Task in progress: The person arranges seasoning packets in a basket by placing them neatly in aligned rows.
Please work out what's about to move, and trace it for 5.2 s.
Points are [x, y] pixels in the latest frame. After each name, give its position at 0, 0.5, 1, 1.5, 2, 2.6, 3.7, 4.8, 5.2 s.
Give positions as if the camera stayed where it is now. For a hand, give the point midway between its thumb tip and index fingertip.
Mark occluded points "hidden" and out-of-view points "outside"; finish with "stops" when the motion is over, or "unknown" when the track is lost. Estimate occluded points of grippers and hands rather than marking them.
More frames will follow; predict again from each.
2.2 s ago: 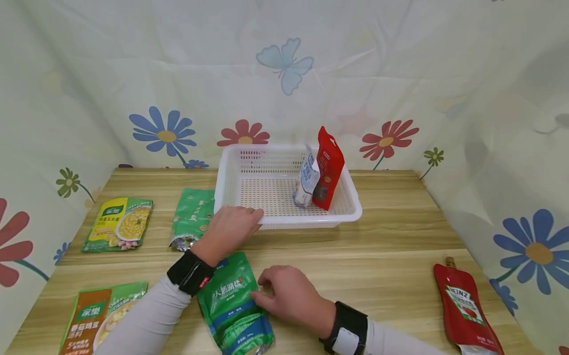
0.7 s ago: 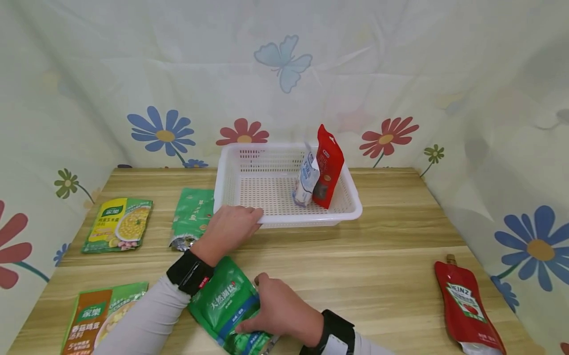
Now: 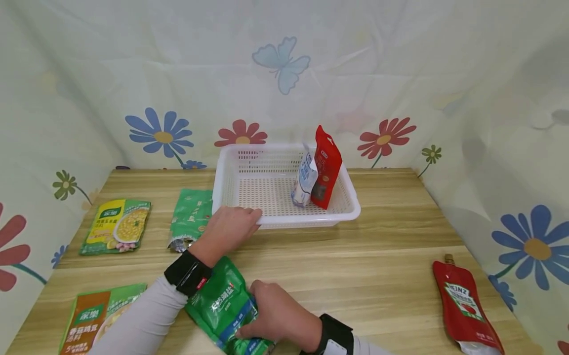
dark green salt pouch with blue stripe: [228, 309] [227, 309] [249, 307] [270, 293] [277, 277] [293, 257] [300, 250] stops
left hand: [263, 220] [262, 221] [263, 221] [262, 221] [261, 220] [263, 219] [273, 202] [295, 217] [298, 223]
right hand: [248, 315] [251, 313] [268, 316] [283, 296] [284, 282] [297, 260] [301, 251] [300, 254] [301, 256]

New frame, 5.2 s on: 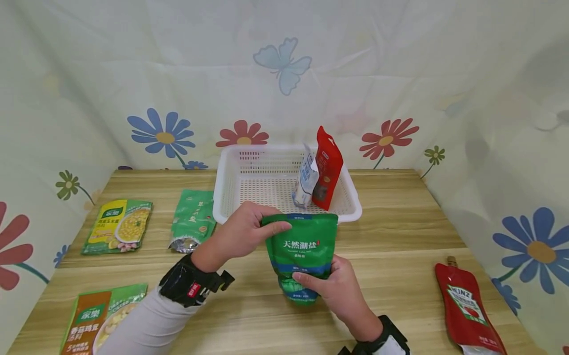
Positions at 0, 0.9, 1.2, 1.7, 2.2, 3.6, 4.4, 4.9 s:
dark green salt pouch with blue stripe: [301, 254] [295, 253] [293, 251] [291, 247] [294, 207] [278, 172] stops
left hand: [298, 224] [300, 226] [299, 224] [286, 208] [261, 205] [256, 218] stops
right hand: [302, 257] [305, 238] [298, 239] [296, 227] [301, 195] [284, 160] stops

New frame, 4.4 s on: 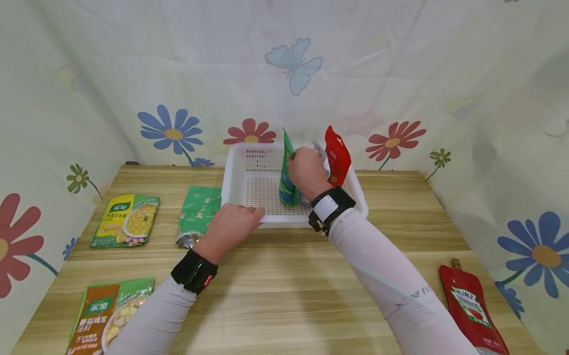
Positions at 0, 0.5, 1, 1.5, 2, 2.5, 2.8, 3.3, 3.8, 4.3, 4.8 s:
right hand: [295, 163] [295, 160] [296, 164] [296, 173] [295, 160] [303, 159] [304, 160] [307, 160] [308, 161] [309, 207] [325, 222]

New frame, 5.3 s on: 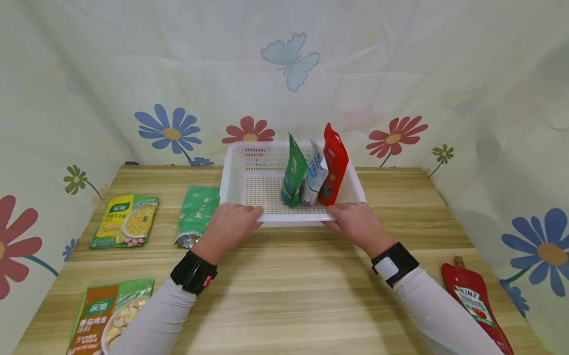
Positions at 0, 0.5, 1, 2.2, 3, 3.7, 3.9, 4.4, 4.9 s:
left hand: [264, 218] [267, 220] [217, 184] [205, 200] stops

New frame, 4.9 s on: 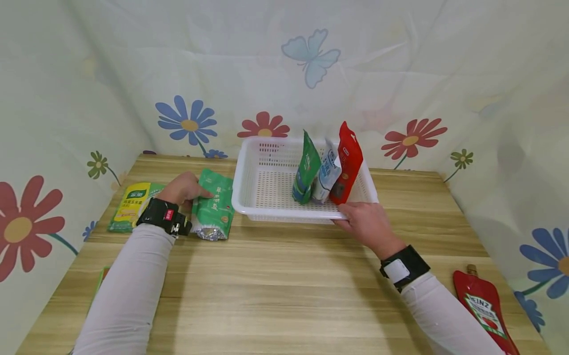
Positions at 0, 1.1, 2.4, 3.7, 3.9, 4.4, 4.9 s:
light green pouch with silver bottom: [214, 204] [213, 207] [212, 200] [205, 179] [204, 172] [207, 157] [225, 162]
left hand: [215, 196] [221, 191] [217, 185] [210, 164] [208, 155] [209, 141] [227, 143]

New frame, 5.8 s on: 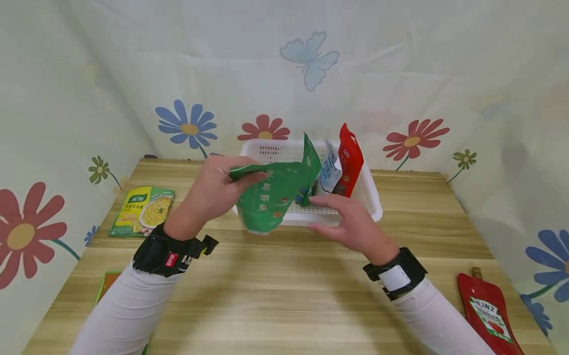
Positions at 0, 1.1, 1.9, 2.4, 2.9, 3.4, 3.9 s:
light green pouch with silver bottom: [270, 194] [299, 221] [303, 181] [292, 174] [289, 176] [284, 199] [277, 180]
left hand: [273, 174] [302, 195] [302, 173] [314, 168] [298, 170] [288, 162] [286, 151]
right hand: [312, 214] [285, 224] [292, 194] unknown

